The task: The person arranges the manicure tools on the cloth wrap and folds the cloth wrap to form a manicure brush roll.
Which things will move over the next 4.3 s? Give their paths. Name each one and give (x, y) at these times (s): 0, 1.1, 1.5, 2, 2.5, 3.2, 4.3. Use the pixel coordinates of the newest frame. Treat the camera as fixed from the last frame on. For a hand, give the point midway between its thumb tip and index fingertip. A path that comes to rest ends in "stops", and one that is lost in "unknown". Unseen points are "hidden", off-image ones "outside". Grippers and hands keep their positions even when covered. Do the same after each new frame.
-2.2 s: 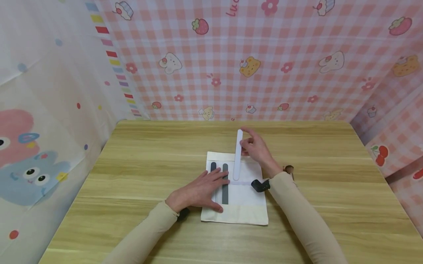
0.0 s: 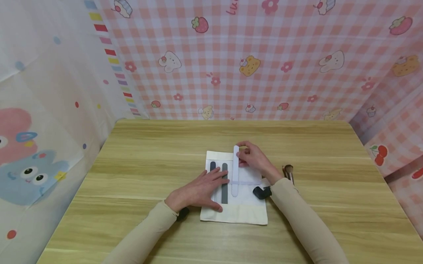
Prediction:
white nail file: (235, 171) (236, 173) (236, 172) (235, 177) (234, 181) stops
right hand: (234, 148) (235, 150) (235, 149) (232, 153) (233, 158) (233, 158) (257, 151)

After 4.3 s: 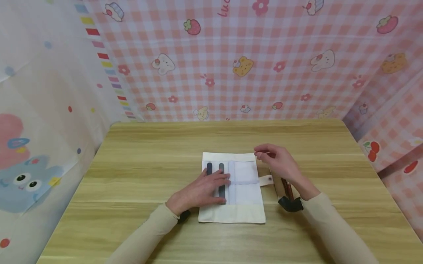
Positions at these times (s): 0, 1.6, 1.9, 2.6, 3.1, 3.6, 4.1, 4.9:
red-handled powder brush: (289, 186) (289, 186) (289, 184) (295, 182) (297, 173) (294, 164) (284, 158) (266, 152)
right hand: (252, 151) (283, 170) (282, 171) (286, 169) (289, 159) (288, 149) (279, 143) (263, 139)

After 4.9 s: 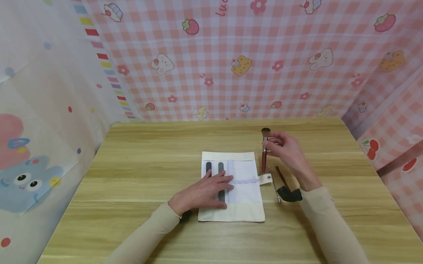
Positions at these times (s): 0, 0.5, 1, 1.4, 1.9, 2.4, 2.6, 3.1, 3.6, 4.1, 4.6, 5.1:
red-handled powder brush: (264, 150) (251, 152) (248, 155) (246, 158) (243, 161) (241, 163) (240, 166) (240, 168) stops
left hand: (228, 194) (233, 177) (234, 178) (234, 180) (235, 179) (235, 179) (235, 179) (235, 179) (231, 182) (229, 189) (229, 189) unknown
right hand: (262, 138) (251, 140) (248, 142) (246, 144) (242, 146) (238, 149) (237, 151) (236, 154) (237, 152) (236, 154) stops

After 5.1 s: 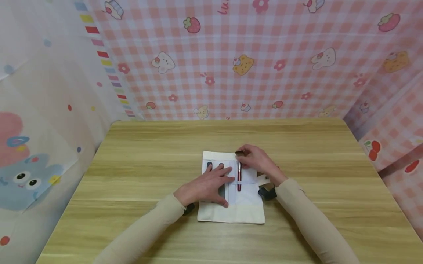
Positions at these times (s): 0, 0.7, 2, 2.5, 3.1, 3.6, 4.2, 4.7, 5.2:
red-handled powder brush: (239, 172) (239, 179) (240, 182) stops
thin red cuticle tool: (280, 174) (280, 174) (280, 174) (280, 174) (281, 180) (284, 177) (280, 167) (264, 162) (252, 161)
right hand: (235, 154) (236, 162) (266, 157) (274, 165) (275, 169) (276, 166) (276, 156) (264, 150) (254, 149)

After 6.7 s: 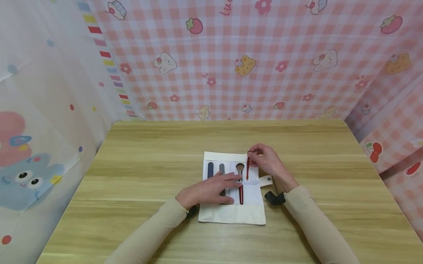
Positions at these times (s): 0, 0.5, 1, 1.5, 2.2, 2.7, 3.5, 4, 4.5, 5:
thin red cuticle tool: (248, 166) (247, 168) (247, 171) (247, 174) (247, 180) (247, 184) stops
metal cuticle pusher: (276, 186) (276, 186) (276, 186) (276, 186) (276, 186) (276, 186) (276, 186) (276, 186) (280, 185) (284, 182)
right hand: (246, 152) (245, 155) (244, 157) (244, 160) (244, 165) (245, 168) (266, 162) (269, 171) (270, 173) (272, 168)

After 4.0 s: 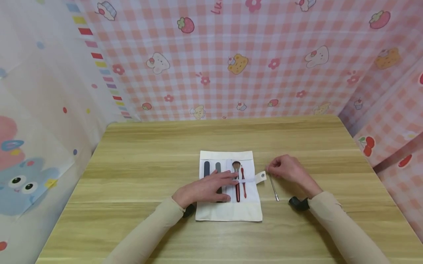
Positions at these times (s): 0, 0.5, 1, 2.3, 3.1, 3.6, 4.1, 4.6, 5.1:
metal cuticle pusher: (272, 183) (276, 182) (280, 179) (270, 160) (257, 155) (252, 159) (251, 161) (249, 166) (249, 170)
right hand: (264, 169) (266, 170) (268, 165) (266, 144) (255, 141) (250, 143) (248, 146) (246, 150) (245, 154)

